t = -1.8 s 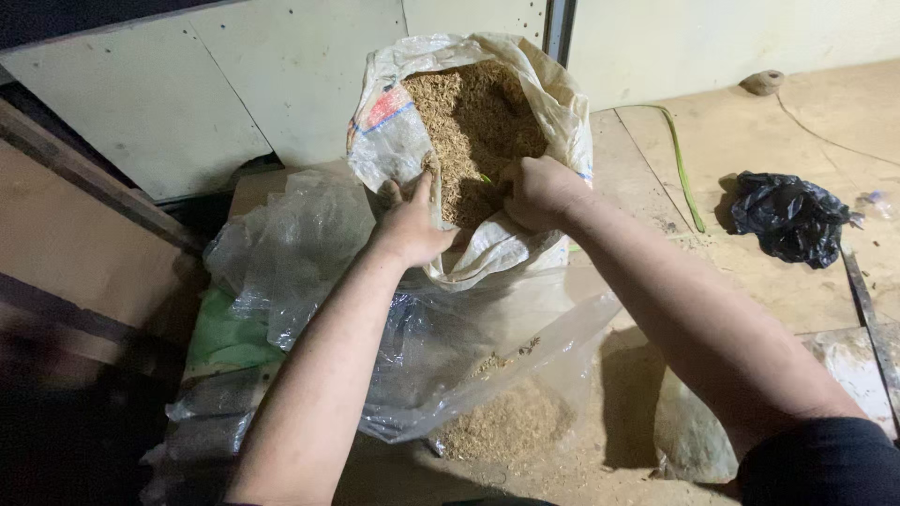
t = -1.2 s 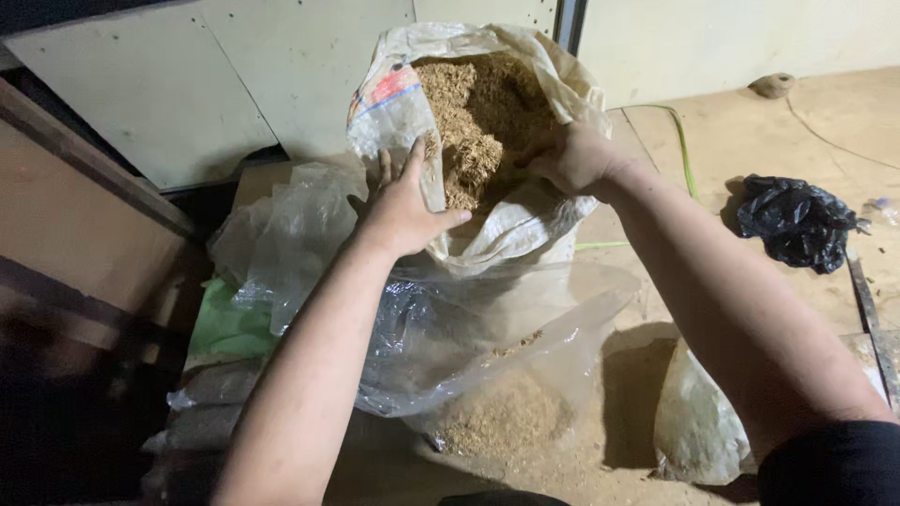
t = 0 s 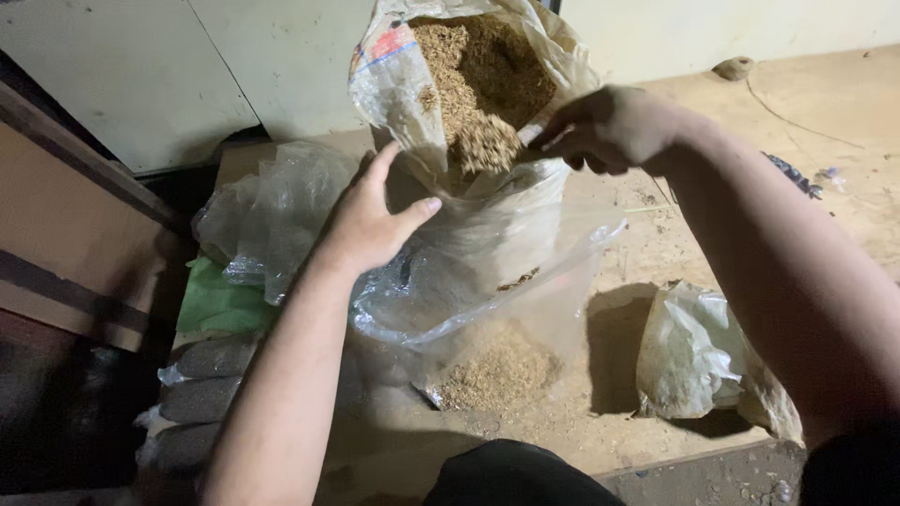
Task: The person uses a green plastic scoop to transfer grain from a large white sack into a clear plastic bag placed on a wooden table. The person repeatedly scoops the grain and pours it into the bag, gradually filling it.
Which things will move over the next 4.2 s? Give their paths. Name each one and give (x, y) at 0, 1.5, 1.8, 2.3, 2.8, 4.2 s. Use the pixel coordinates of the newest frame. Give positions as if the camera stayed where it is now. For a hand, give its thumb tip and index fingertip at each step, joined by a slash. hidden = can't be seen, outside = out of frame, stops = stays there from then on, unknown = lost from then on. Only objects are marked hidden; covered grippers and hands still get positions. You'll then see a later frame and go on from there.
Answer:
green plastic scoop: (506, 148) (517, 296) (505, 305) (574, 288) (609, 239) (508, 31)
left hand: (435, 206)/(392, 141) (380, 353)/(370, 312) (397, 368)/(387, 328) (483, 343)/(472, 298) (485, 296)/(461, 245) (455, 179)/(415, 108)
right hand: (548, 148)/(533, 149) (552, 376)/(542, 340) (544, 404)/(535, 340) (629, 391)/(611, 342) (656, 324)/(635, 297) (527, 96)/(528, 81)

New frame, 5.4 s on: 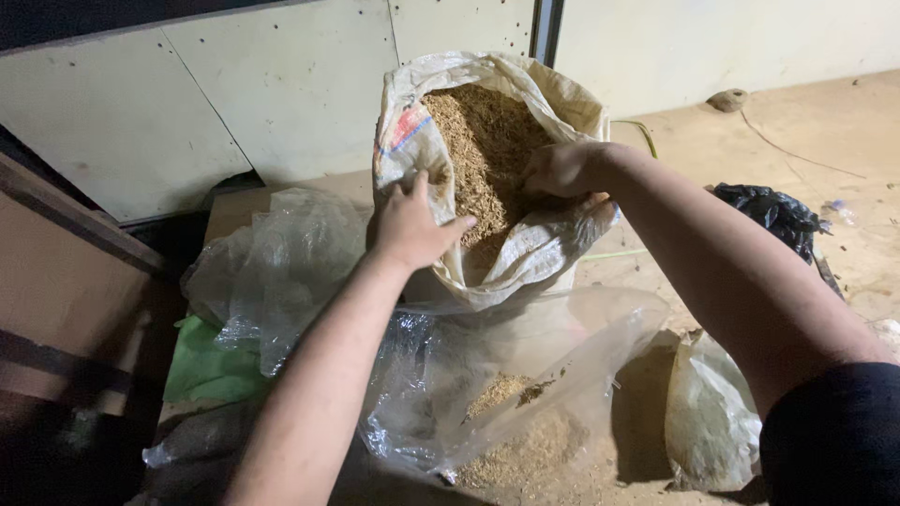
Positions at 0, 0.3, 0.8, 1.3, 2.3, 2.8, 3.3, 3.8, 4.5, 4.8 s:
green plastic scoop: (512, 187) (504, 177) (496, 139) (522, 182) (545, 333) (548, 359) (619, 388) (642, 359) (547, 164) (462, 119)
left hand: (472, 222)/(418, 169) (457, 202)/(406, 154) (433, 179)/(410, 151) (420, 209)/(403, 183) (408, 312)/(401, 280) (387, 371)/(383, 326) (334, 447)/(331, 397) (302, 441)/(290, 399) (442, 232)/(377, 181) (451, 225)/(387, 174)
right hand: (525, 190)/(521, 193) (532, 171)/(527, 179) (537, 148)/(542, 159) (583, 201)/(564, 192) (584, 341)/(580, 329) (620, 413)/(613, 386) (642, 485)/(636, 448) (682, 470)/(682, 410) (600, 180)/(569, 158) (501, 136)/(499, 134)

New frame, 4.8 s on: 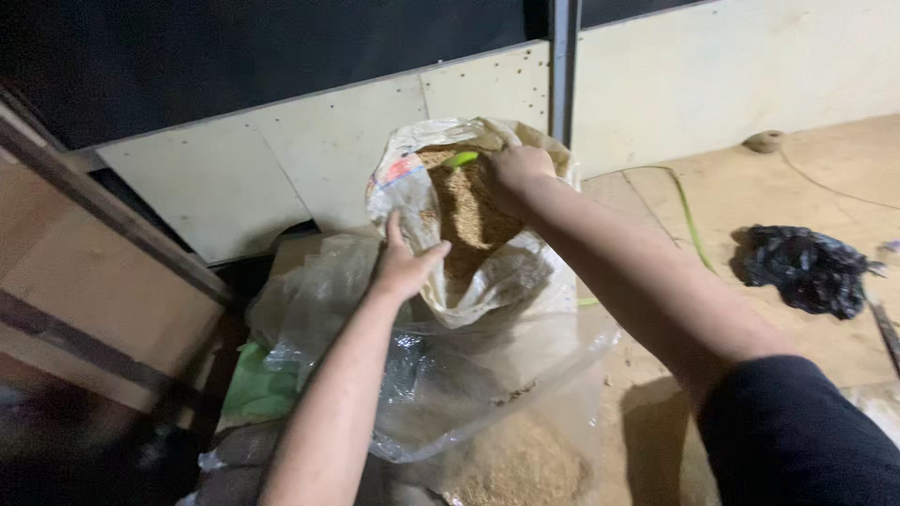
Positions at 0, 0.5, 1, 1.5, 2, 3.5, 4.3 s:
green plastic scoop: (463, 159) (435, 167) (487, 196) (469, 193) (480, 211) (478, 184) (497, 333)
left hand: (446, 249)/(394, 206) (448, 261)/(411, 217) (444, 263)/(404, 222) (440, 272)/(406, 232) (437, 276)/(404, 238) (388, 222)/(368, 195) (357, 255)/(351, 226)
right hand: (496, 173)/(497, 171) (461, 168)/(445, 164) (507, 189)/(497, 190) (493, 204)/(502, 206) (499, 213)/(504, 217) (499, 185)/(504, 185) (538, 331)/(535, 324)

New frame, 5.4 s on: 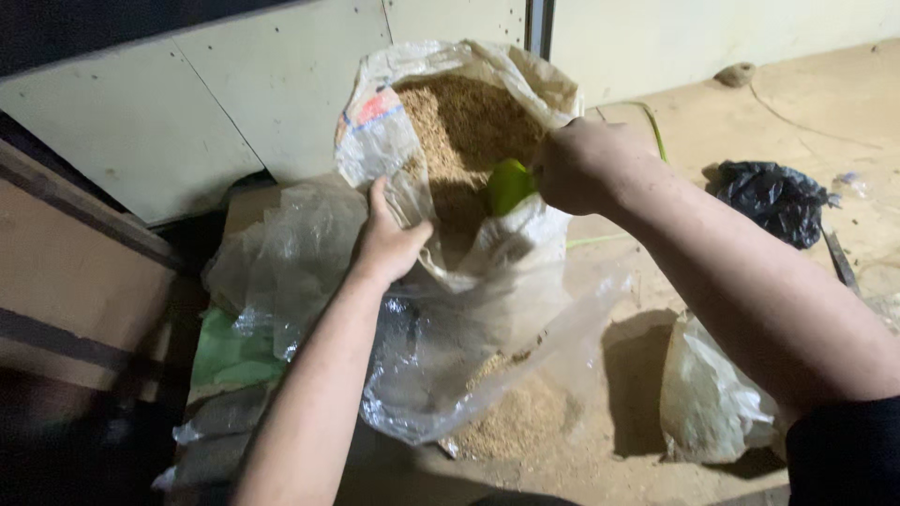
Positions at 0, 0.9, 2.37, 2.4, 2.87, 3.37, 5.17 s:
green plastic scoop: (509, 186) (466, 197) (516, 276) (515, 276) (546, 287) (595, 373) (590, 316)
left hand: (427, 228)/(377, 172) (434, 240)/(405, 177) (384, 385)/(367, 326) (386, 388)/(368, 330) (415, 380)/(402, 341) (356, 505)/(343, 452) unknown
right hand: (539, 170)/(551, 180) (480, 197)/(479, 189) (566, 289)/(561, 278) (566, 291)/(563, 279) (602, 326)/(597, 305) (623, 442)/(608, 420) (639, 307)/(633, 290)

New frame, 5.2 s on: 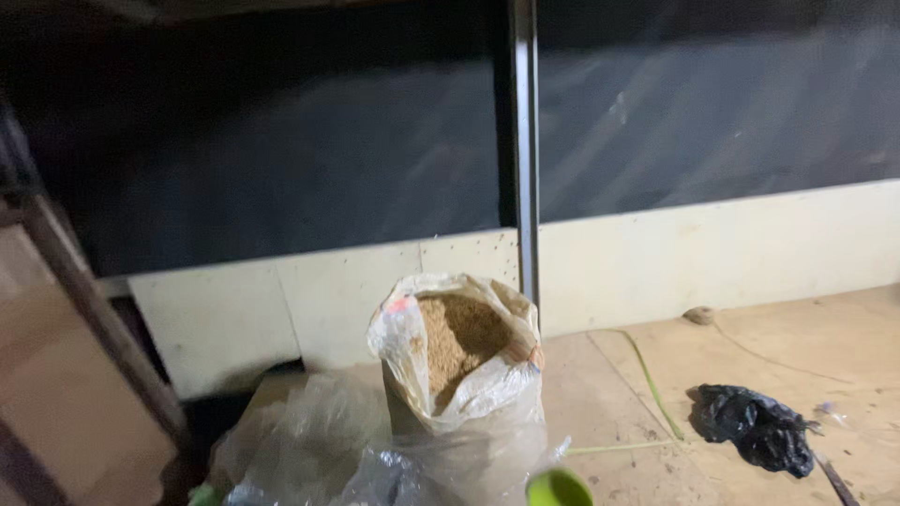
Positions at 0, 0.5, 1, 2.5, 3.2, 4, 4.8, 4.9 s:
green plastic scoop: (558, 491) (536, 354) (481, 328) (465, 323) (483, 346) (508, 442) (512, 405) (522, 379)
right hand: (598, 482)/(595, 467) (592, 398)/(583, 376) (504, 339)/(511, 348) (490, 326)/(492, 335) (517, 349)/(517, 353) (548, 429)/(537, 431) (562, 412)/(560, 403) (562, 387)/(566, 380)

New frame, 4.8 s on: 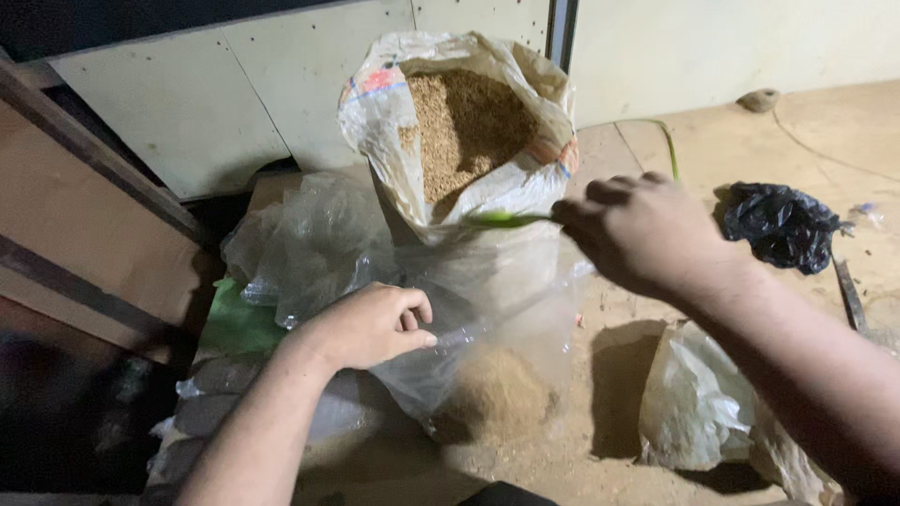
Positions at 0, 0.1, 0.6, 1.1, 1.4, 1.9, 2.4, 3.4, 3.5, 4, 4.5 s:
green plastic scoop: (506, 218) (521, 185) (468, 108) (482, 87) (467, 124) (473, 143) (467, 165) (462, 124) (463, 134) (504, 255) (535, 283)
left hand: (428, 341)/(423, 325) (420, 316)/(414, 301) (418, 166)/(398, 116) (410, 168)/(392, 120) (410, 168)/(392, 125) (415, 168)/(392, 129) (390, 153)/(383, 121) (367, 134)/(362, 98) (365, 138)/(361, 103) (348, 266)/(348, 222) (404, 376)/(396, 325)
right hand: (568, 226)/(568, 214) (573, 196)/(579, 186) (494, 115)/(506, 114) (500, 100)/(511, 110) (483, 136)/(494, 138) (488, 152)/(487, 151) (480, 162)/(478, 163) (500, 127)/(502, 139) (501, 138)/(503, 152) (546, 257)/(528, 250) (602, 312)/(585, 272)

